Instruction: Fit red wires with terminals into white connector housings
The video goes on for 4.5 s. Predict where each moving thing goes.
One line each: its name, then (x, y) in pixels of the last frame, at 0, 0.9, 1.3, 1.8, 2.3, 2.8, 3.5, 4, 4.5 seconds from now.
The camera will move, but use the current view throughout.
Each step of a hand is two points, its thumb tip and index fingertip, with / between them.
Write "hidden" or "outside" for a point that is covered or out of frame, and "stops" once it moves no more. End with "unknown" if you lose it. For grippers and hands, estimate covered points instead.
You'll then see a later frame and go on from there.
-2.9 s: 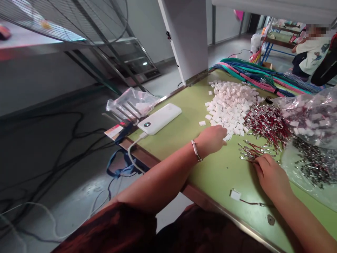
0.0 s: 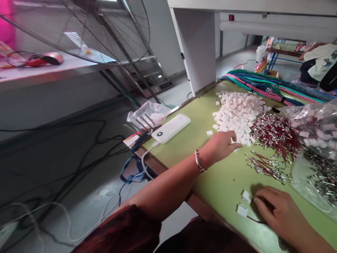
red wire with terminals: (256, 199) (266, 207) stops
white connector housing: hidden (239, 152) (249, 154) (258, 164) (259, 177) (249, 187) (247, 191) stops
red wire with terminals: hidden hidden (265, 169) (269, 173) (267, 180) (258, 192) (264, 201) stops
white connector housing: hidden hidden hidden hidden hidden hidden hidden (240, 148) (247, 147)
red wire with terminals: hidden hidden hidden hidden hidden hidden hidden (260, 180) (276, 173)
left hand: (244, 151)/(239, 147) (239, 153)/(239, 153) (252, 156)/(254, 155) (262, 164)/(259, 164) (262, 183)/(260, 180) (250, 155)/(245, 147) (238, 144)/(239, 143) (239, 150)/(241, 147) (247, 151)/(251, 146)
right hand: (260, 193)/(258, 198) (271, 172)/(271, 176) (269, 171)/(269, 175) (268, 176)/(266, 180) (267, 183)/(264, 189) (258, 188)/(257, 197) (270, 175)/(269, 179) (268, 180)/(262, 181) (276, 173)/(274, 176)

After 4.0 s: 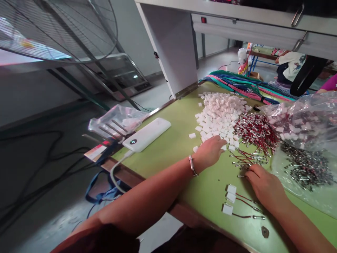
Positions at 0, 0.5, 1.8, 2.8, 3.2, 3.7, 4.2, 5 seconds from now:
white connector housing: (224, 148) (230, 146) (242, 165) (242, 179) (239, 181) stops
red wire with terminals: (244, 176) (258, 167) (252, 172) (247, 183) (246, 187) (247, 195) stops
white connector housing: hidden hidden hidden hidden hidden (228, 149) (241, 159) (242, 167)
left hand: (223, 149)/(225, 146) (229, 150)/(234, 144) (244, 170)/(242, 164) (247, 182)/(243, 178) (239, 157)/(240, 152) (230, 153)/(232, 150) (242, 161)/(245, 157) (245, 170)/(246, 167)
right hand: (251, 175)/(246, 177) (257, 168)/(255, 171) (253, 175)/(251, 180) (246, 183)/(248, 193) (245, 187)/(246, 196) (252, 171)/(251, 175) (253, 173)/(251, 179) (257, 174)/(253, 175)

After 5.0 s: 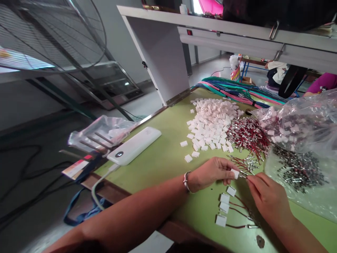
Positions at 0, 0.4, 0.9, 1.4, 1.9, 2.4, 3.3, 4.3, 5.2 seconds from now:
white connector housing: (235, 174) (236, 182) (234, 190) (237, 185) (227, 197) stops
red wire with terminals: (245, 177) (242, 184) (240, 193) (243, 188) (240, 202) stops
white connector housing: hidden hidden hidden hidden hidden hidden hidden (204, 154) (233, 174)
red wire with terminals: hidden hidden hidden hidden hidden (241, 174) (248, 179) (247, 181) (241, 184)
left hand: (238, 177)/(239, 174) (239, 188)/(239, 183) (236, 198)/(236, 192) (229, 165)/(228, 165) (223, 163)/(221, 168) (229, 175)/(233, 166) (196, 155)/(200, 156) (207, 158)/(206, 154) (237, 168)/(239, 172)
right hand: (250, 180)/(247, 181) (245, 184)/(243, 191) (244, 193)/(243, 202) (244, 189)/(242, 195) (247, 181)/(245, 184) (245, 181)/(240, 178) (248, 181)/(247, 186) (247, 185)/(243, 187) (244, 186)/(244, 197)

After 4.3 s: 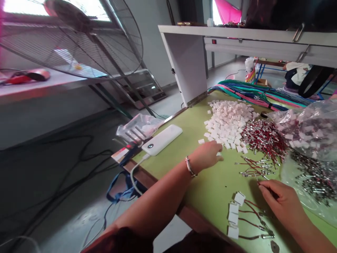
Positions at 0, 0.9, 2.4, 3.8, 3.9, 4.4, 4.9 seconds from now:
white connector housing: (219, 153) (249, 174) (255, 180) (245, 193) stops
red wire with terminals: (260, 184) (261, 185) (267, 193) (253, 197) (254, 197) (259, 194) (259, 194)
white connector housing: hidden (205, 157) (205, 157) (205, 157) (205, 157) (219, 161) (238, 159)
left hand: (222, 157)/(221, 153) (252, 169)/(253, 173) (256, 185)/(254, 183) (215, 150)/(213, 149) (204, 151)/(204, 150) (219, 166)/(221, 163) (239, 159)/(241, 158)
right hand: (262, 188)/(257, 189) (258, 187)/(258, 199) (258, 192)/(260, 205) (252, 197)/(255, 207) (257, 193)/(257, 202) (256, 166)/(255, 169) (257, 165)/(258, 173)

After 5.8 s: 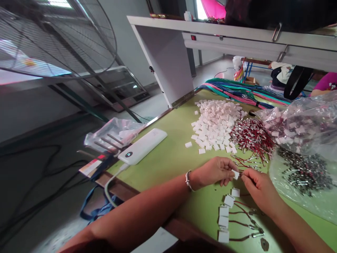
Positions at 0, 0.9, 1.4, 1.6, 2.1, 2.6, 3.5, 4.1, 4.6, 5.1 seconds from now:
white connector housing: (235, 174) (235, 191) stops
red wire with terminals: (242, 174) (246, 194) (246, 194) (246, 194) (246, 194) (246, 194) (246, 194) (246, 194) (246, 194) hidden
white connector housing: hidden (206, 149) (216, 156) (223, 165) (233, 168) (235, 172) (228, 190) stops
red wire with terminals: hidden hidden (242, 167) (243, 168) (241, 172) (241, 173) (243, 201) stops
white connector housing: (189, 144) (189, 144) (189, 144) (189, 144) (189, 144) (189, 144) (190, 145) (224, 156) (232, 167) (234, 174)
red wire with terminals: hidden hidden hidden hidden hidden hidden hidden (243, 166) (240, 170) (241, 177)
left hand: (236, 176)/(237, 174) (204, 153)/(204, 152) (214, 158)/(217, 159) (223, 168)/(223, 168) (234, 165)/(236, 165) (240, 174)/(236, 171) (193, 147)/(191, 145) (227, 159)/(227, 158) (234, 165)/(232, 165) (239, 175)/(236, 173)
right hand: (243, 177)/(243, 184) (253, 167)/(251, 171) (246, 171)/(246, 175) (248, 169)/(248, 173) (242, 175)/(244, 184) (241, 174)/(244, 184) (243, 178)/(246, 189) (246, 170)/(246, 172) (242, 173)/(242, 178) (241, 177)/(243, 185)

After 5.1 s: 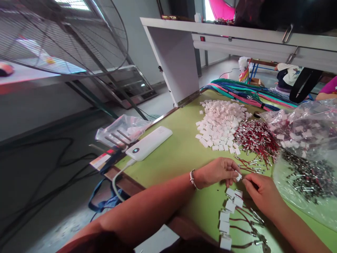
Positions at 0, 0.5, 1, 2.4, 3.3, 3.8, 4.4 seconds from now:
white connector housing: (238, 176) (238, 180) (240, 179) (238, 203) stops
red wire with terminals: (244, 179) (243, 183) (245, 181) (249, 213) stops
white connector housing: hidden hidden hidden hidden (240, 161) (243, 164) (244, 168)
red wire with terminals: hidden hidden hidden (250, 169) (247, 173) (250, 174) (251, 177)
left hand: (243, 177)/(239, 176) (242, 182)/(239, 180) (244, 182)/(241, 179) (236, 155)/(238, 155) (244, 158)/(243, 159) (247, 162)/(243, 162) (246, 171)/(248, 170)
right hand: (244, 179)/(246, 188) (242, 182)/(244, 193) (244, 181)/(248, 193) (253, 171)/(251, 171) (247, 171)/(247, 184) (249, 171)/(251, 183) (250, 177)/(255, 187)

